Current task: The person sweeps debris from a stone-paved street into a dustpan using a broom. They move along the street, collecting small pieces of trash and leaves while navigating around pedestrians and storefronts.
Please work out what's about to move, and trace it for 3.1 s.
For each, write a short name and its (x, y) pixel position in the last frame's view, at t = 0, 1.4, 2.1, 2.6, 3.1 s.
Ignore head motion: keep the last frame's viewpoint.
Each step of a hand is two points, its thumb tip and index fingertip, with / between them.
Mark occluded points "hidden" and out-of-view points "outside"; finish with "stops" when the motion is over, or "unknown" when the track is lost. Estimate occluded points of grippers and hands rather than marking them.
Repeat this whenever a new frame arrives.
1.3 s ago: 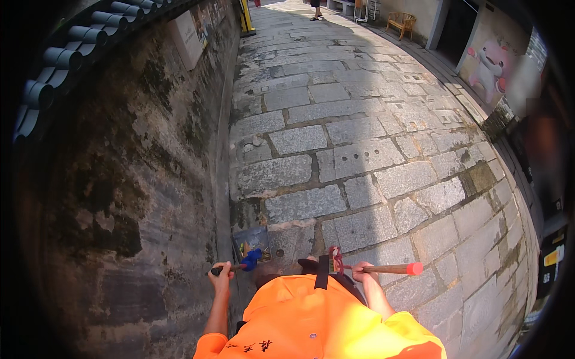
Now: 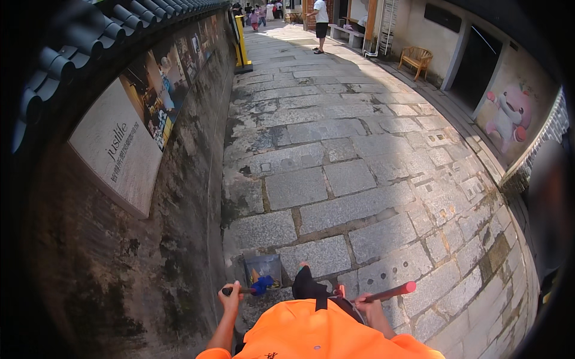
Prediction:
broom with red head and red-tipped wooden handle: (372, 297) (340, 140) (332, 96) (319, 91) (318, 68)
long-handled grey dustpan with blue wrap: (262, 275) (269, 121) (277, 96) (277, 79) (271, 64)
left hand: (237, 282)/(239, 287) (255, 120)/(254, 124) (260, 91)/(259, 94) (262, 77)/(261, 78) (261, 63)/(261, 64)
right hand: (369, 290)/(367, 292) (337, 142)/(336, 142) (329, 91)/(326, 93) (319, 90)/(320, 90) (315, 69)/(315, 69)

